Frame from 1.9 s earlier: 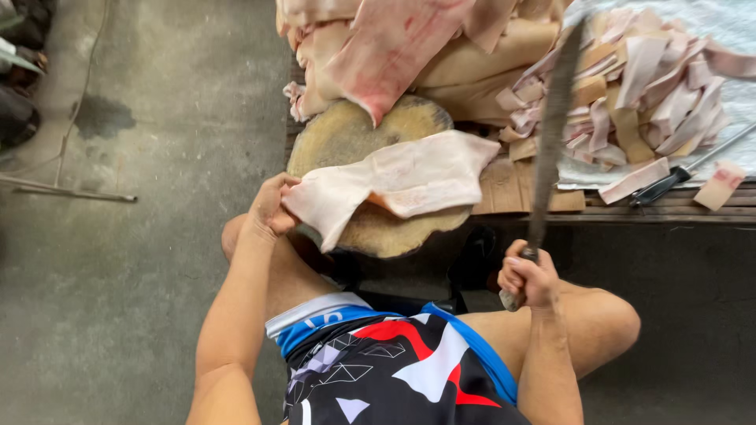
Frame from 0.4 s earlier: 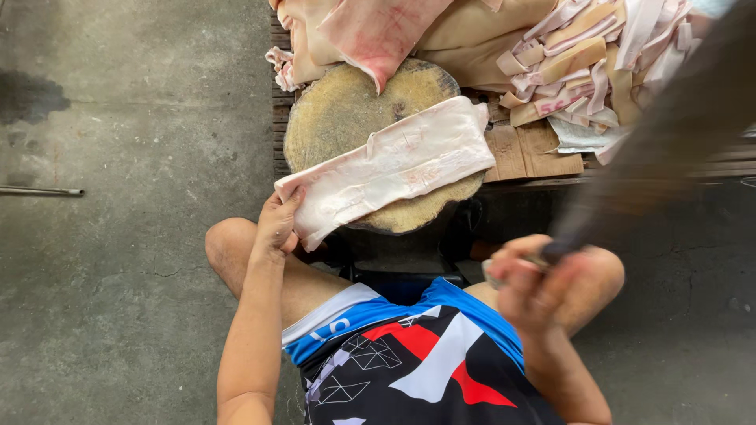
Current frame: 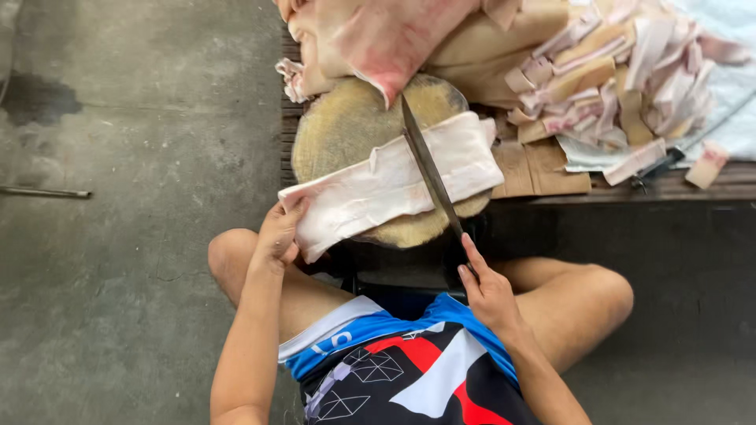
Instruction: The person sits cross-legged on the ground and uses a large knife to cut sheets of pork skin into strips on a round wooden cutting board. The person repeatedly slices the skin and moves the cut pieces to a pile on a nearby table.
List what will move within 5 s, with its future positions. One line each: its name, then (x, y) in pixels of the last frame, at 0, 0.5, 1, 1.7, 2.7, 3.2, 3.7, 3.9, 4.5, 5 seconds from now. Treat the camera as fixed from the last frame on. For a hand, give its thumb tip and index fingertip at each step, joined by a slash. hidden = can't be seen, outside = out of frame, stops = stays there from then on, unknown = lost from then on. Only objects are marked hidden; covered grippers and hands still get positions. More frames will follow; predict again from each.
large knife: (435, 183) (413, 178) (411, 177) (403, 182) (412, 169) (541, 162) (423, 171) (433, 155) (443, 161) (381, 178)
long pale pork skin sheet: (392, 183) (364, 202) (357, 196) (361, 203) (364, 205) (368, 208) (367, 210) (377, 203) (352, 184) (365, 178)
rectangular pork skin piece: hidden (458, 156) (458, 156) (458, 156) (458, 156) (458, 156) (458, 156) (458, 156) (478, 150) (504, 127)
left hand: (307, 198)/(309, 190) (311, 206)/(313, 200) (307, 202)/(310, 192) (324, 205)/(327, 192) (332, 202)/(335, 196) (336, 204)/(338, 196) (345, 201)/(348, 193) (350, 194)/(353, 183) (333, 191)/(323, 178) (341, 197)/(346, 193)
right hand: (462, 258)/(467, 224) (438, 261)/(440, 226) (434, 261)/(435, 228) (422, 260)/(425, 227) (437, 267)/(443, 232) (491, 315)/(529, 295) (442, 254)/(447, 220) (459, 278)/(471, 238) (453, 237)/(463, 203) (411, 259)/(410, 225)

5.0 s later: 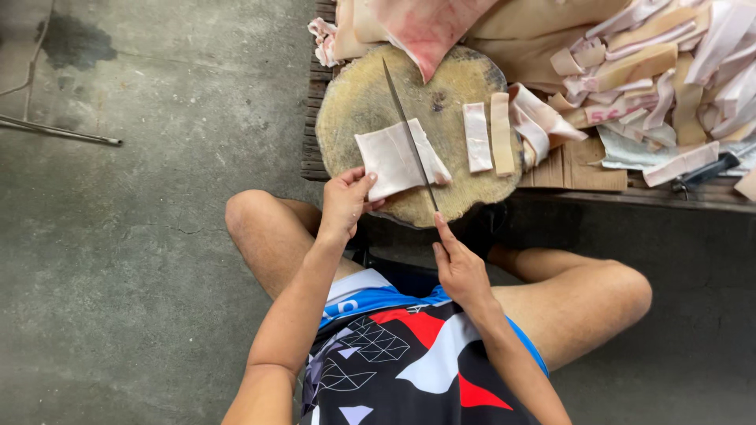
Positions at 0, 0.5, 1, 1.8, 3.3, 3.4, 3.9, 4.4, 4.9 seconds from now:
large knife: (417, 159) (463, 148) (528, 132) (400, 176) (411, 181) (402, 164) (451, 197) (607, 159) (620, 129)
long pale pork skin sheet: (399, 158) (407, 161) (399, 167) (398, 172) (406, 185) (404, 191) (408, 153) hidden hidden
bunch of pork skin strips: hidden hidden hidden (468, 158) (468, 158) (468, 158) (468, 158) (478, 192) (476, 189)
left hand: (373, 174)/(378, 171) (377, 182)/(379, 177) (384, 187)/(384, 183) (359, 198)/(361, 200) (396, 189)/(380, 161) (397, 193)/(390, 180) (402, 156)/(405, 145) (520, 208)/(557, 177) (466, 184)/(486, 169)
right hand: (436, 246)/(441, 211) (449, 246)/(455, 215) (485, 290)/(527, 274) (429, 261)/(433, 229) (430, 277)/(437, 241) (418, 255)/(424, 219) (470, 293)/(480, 254) (578, 248)/(601, 213) (594, 229)/(611, 197)

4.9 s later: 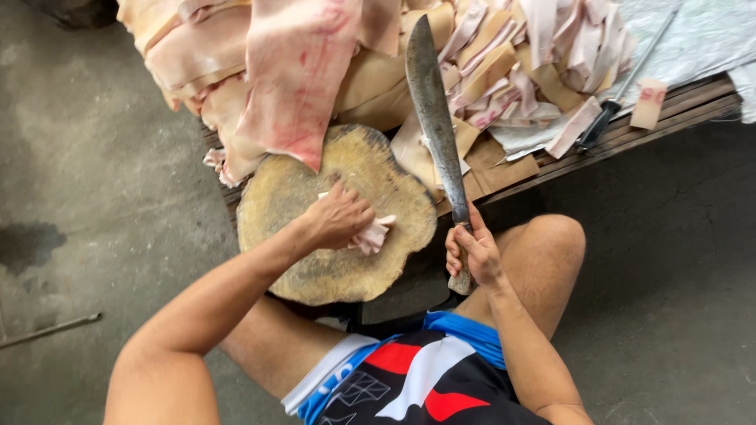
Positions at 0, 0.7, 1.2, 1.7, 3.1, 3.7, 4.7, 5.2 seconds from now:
large knife: (441, 142) (529, 70) (547, 61) (549, 75) (411, 163) (329, 202) (333, 205) (302, 229)
rectangular pork skin piece: (423, 148) (423, 148) (423, 148) (443, 136) (301, 244) (302, 249) (302, 251) (313, 243)
bunch of pork skin strips: (369, 230) (468, 77) hidden hidden hidden hidden hidden hidden
left hand: (350, 235)/(361, 215) (449, 171)/(420, 141) (500, 56)/(468, 25) (421, 147)/(429, 127) (255, 258)/(256, 245) (263, 252)/(263, 240) (267, 246)/(265, 235) (270, 244)/(270, 235)
right hand: (461, 231)/(466, 196) (501, 146)/(527, 115) (511, 142)/(540, 113) (515, 154)/(544, 124) (400, 311)/(392, 289) (375, 287)/(372, 253) (379, 282)/(375, 251) (348, 295)/(336, 267)

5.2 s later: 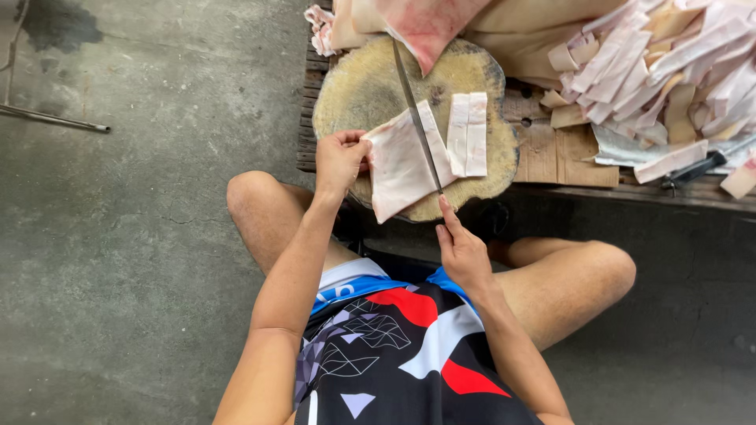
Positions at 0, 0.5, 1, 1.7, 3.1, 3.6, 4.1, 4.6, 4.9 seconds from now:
large knife: (423, 139) (424, 140) (533, 110) (496, 107) (613, 117) (621, 108) (725, 75) (656, 70) (685, 80)
pink pork skin sheet with red stamp: (425, 26) (425, 26) (425, 26) (425, 26) (425, 26) (425, 26) (425, 26) outside outside
bunch of pork skin strips: hidden hidden (446, 127) (446, 127) (501, 168) (570, 107) (683, 73) outside outside
left hand: (369, 143)/(368, 134) (365, 142)/(366, 134) (367, 139)/(368, 133) (335, 133)/(340, 129) (437, 186)/(519, 168) (531, 130)/(536, 107) (530, 60)/outside (497, 18)/outside outside
right hand: (437, 224)/(442, 192) (442, 232)/(448, 201) (480, 270)/(515, 257) (457, 256)/(482, 233) (550, 225)/(575, 191) (572, 200)/(585, 177) (637, 177)/(660, 135) (598, 179)/(608, 138) (624, 186)/(636, 142)

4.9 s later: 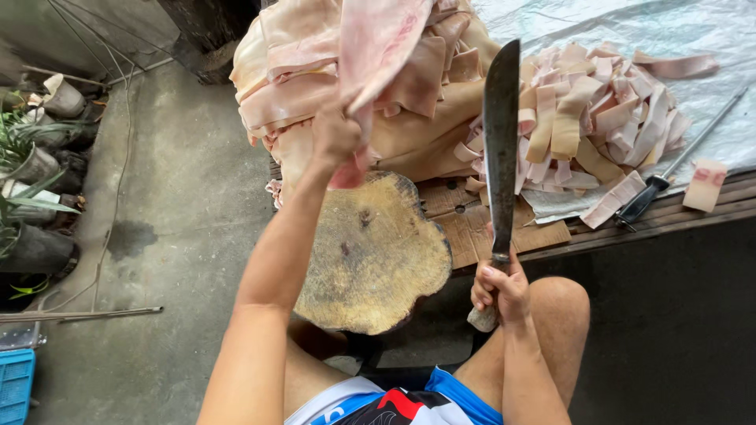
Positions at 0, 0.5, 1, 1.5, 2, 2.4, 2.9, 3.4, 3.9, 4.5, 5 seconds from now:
large knife: (501, 171) (556, 170) (516, 207) (362, 246) (451, 383) (378, 252) (331, 251) (466, 268) (376, 238) (327, 244) (345, 258)
pink pork skin sheet with red stamp: (376, 65) (480, 77) (379, 257) (371, 260) (371, 249) (352, 263) (342, 271) (347, 267) (333, 274) (344, 267) (340, 277)
left hand: (354, 119)/(365, 97) (437, 25)/(443, 18) (308, 261)/(324, 246) (242, 324)/(264, 303) (267, 280)/(271, 273) (269, 287)/(271, 277) (270, 292)/(273, 283) (274, 292)/(276, 282) (275, 294)/(277, 282) (285, 287)/(288, 276) (283, 293)/(286, 280)
right hand: (485, 270)/(492, 226) (518, 263)/(528, 223) (498, 307)/(509, 265) (389, 329)/(396, 294) (421, 421)/(417, 380) (400, 335)/(402, 302) (366, 334)/(360, 305) (377, 354)/(379, 325) (401, 325)/(404, 293) (364, 354)/(364, 312) (380, 339)/(378, 309)

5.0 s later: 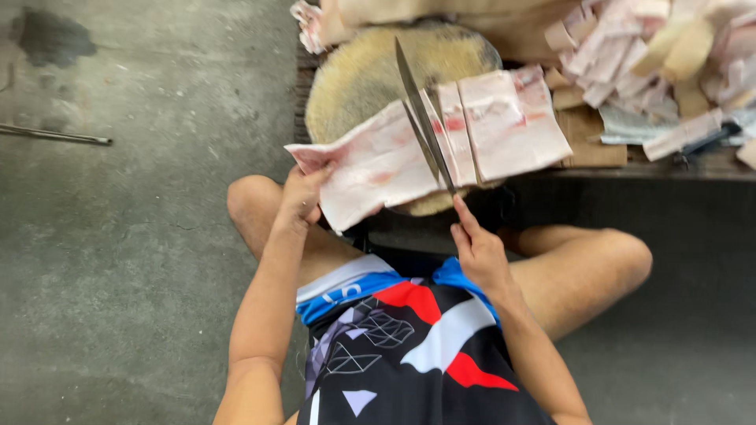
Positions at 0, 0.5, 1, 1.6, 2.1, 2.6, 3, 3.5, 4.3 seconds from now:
large knife: (430, 136) (438, 125) (574, 115) (465, 100) (410, 114) (415, 138) (450, 126) (455, 130) (419, 87)
pink pork skin sheet with red stamp: (372, 165) (373, 160) (374, 156) (383, 157) (384, 153) (377, 159) (354, 160) (372, 163) (392, 152)
square pork skin piece with red stamp: (515, 122) (515, 122) (515, 122) (519, 113) (539, 119) stops
left hand: (334, 166)/(335, 152) (335, 161)/(336, 150) (344, 154)/(346, 143) (362, 146)/(363, 134) (348, 142)/(349, 132) (348, 141)/(347, 130) (324, 164)/(320, 152) (342, 160)/(343, 146) (351, 134)/(346, 119)
right hand: (454, 231)/(458, 200) (449, 234)/(457, 202) (507, 276)/(501, 267) (470, 201)/(479, 167) (443, 228)/(448, 189) (439, 234)/(444, 200) (466, 220)/(476, 185) (459, 217)/(476, 181) (463, 239)/(472, 194)

